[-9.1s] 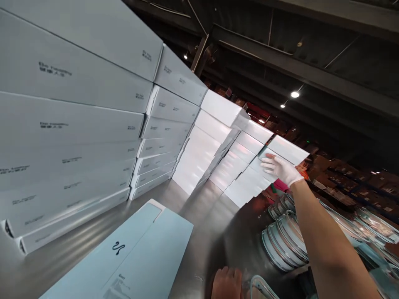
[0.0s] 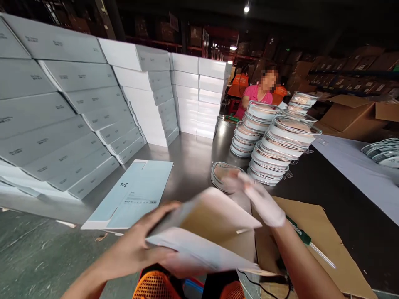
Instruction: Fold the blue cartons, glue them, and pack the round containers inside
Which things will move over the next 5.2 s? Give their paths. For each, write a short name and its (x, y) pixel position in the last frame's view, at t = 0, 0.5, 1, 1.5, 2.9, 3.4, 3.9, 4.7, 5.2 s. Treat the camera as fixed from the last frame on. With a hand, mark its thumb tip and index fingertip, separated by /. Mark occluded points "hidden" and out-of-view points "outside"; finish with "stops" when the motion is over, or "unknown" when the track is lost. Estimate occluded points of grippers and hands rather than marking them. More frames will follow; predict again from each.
green hot glue gun: (300, 235) (300, 235) (300, 235) (300, 235) (233, 222) (263, 218) (289, 230) (284, 226) (284, 226)
light blue carton: (206, 237) (175, 219) (210, 224) (206, 222) (212, 213) (213, 214) (209, 219) (200, 219) (216, 184)
round clear container with blue rim: (226, 176) (235, 169) (225, 186) (210, 210) hidden hidden hidden hidden hidden
left hand: (174, 248)/(182, 214) (153, 232)/(160, 220) (195, 239)/(199, 196) (184, 237)/(192, 220) (211, 218)/(212, 197) (203, 216)/(206, 198) (194, 237)/(202, 211) (193, 236)/(203, 229) (167, 195)/(162, 183)
right hand: (234, 179)/(224, 179) (242, 156)/(241, 158) unknown

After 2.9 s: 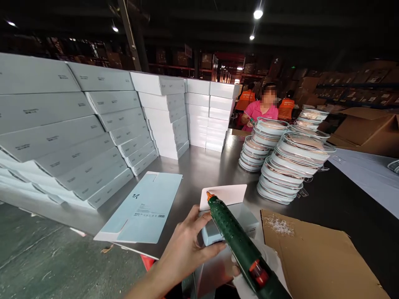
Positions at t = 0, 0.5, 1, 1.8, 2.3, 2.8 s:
green hot glue gun: (243, 249) (276, 246) (307, 263) (300, 258) stops
light blue carton: (221, 237) (222, 237) (219, 243) (209, 243) (224, 203) (219, 194)
left hand: (219, 241)/(221, 217) (211, 238)/(214, 217) (201, 262)/(210, 233) (200, 261)/(211, 253) (175, 212)/(171, 199) (134, 193)/(129, 190)
right hand: (233, 270)/(232, 266) (263, 254)/(259, 256) (313, 262)/(307, 252) (241, 265)/(228, 252) (225, 222)/(231, 206) (225, 215)/(225, 199)

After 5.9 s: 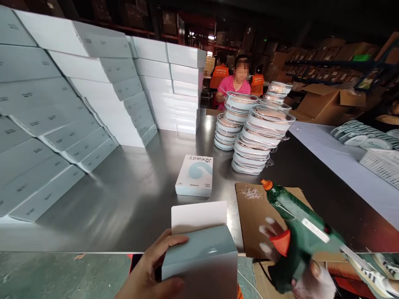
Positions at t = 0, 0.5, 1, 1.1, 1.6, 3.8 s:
green hot glue gun: (300, 228) (289, 236) (277, 243) (283, 229) (270, 225) hidden
light blue carton: (199, 253) (199, 250) (193, 254) (192, 255) (197, 262) (190, 245)
round clear container with blue rim: (271, 116) (271, 116) (271, 116) (271, 116) (271, 116) (213, 204)
left hand: (181, 274)/(186, 240) (186, 275)/(197, 241) (178, 265)/(179, 235) (175, 271)/(179, 239) (182, 282)/(183, 253) (172, 241)/(183, 206)

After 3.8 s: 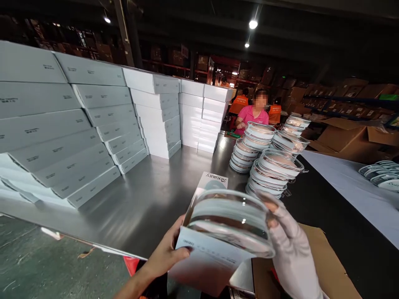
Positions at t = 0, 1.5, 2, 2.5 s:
green hot glue gun: hidden (315, 261) (238, 249) (275, 254)
light blue carton: (209, 257) (210, 238) (215, 236) (214, 236)
left hand: (192, 251)/(200, 220) (200, 241)/(203, 221) (212, 242)/(215, 221) (204, 240)/(208, 220)
right hand: (266, 217)/(260, 205) (316, 297)/(292, 294) (231, 260)/(234, 246) (263, 265)/(256, 274)

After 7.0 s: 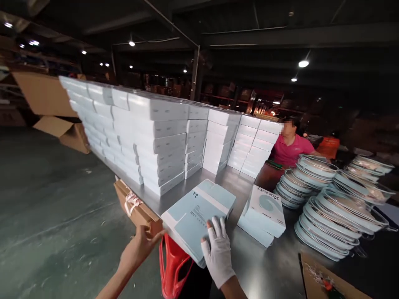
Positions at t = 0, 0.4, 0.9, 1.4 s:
right hand: (206, 237)/(208, 219) (202, 245)/(206, 224) (217, 208)/(218, 199) (207, 204)/(209, 202)

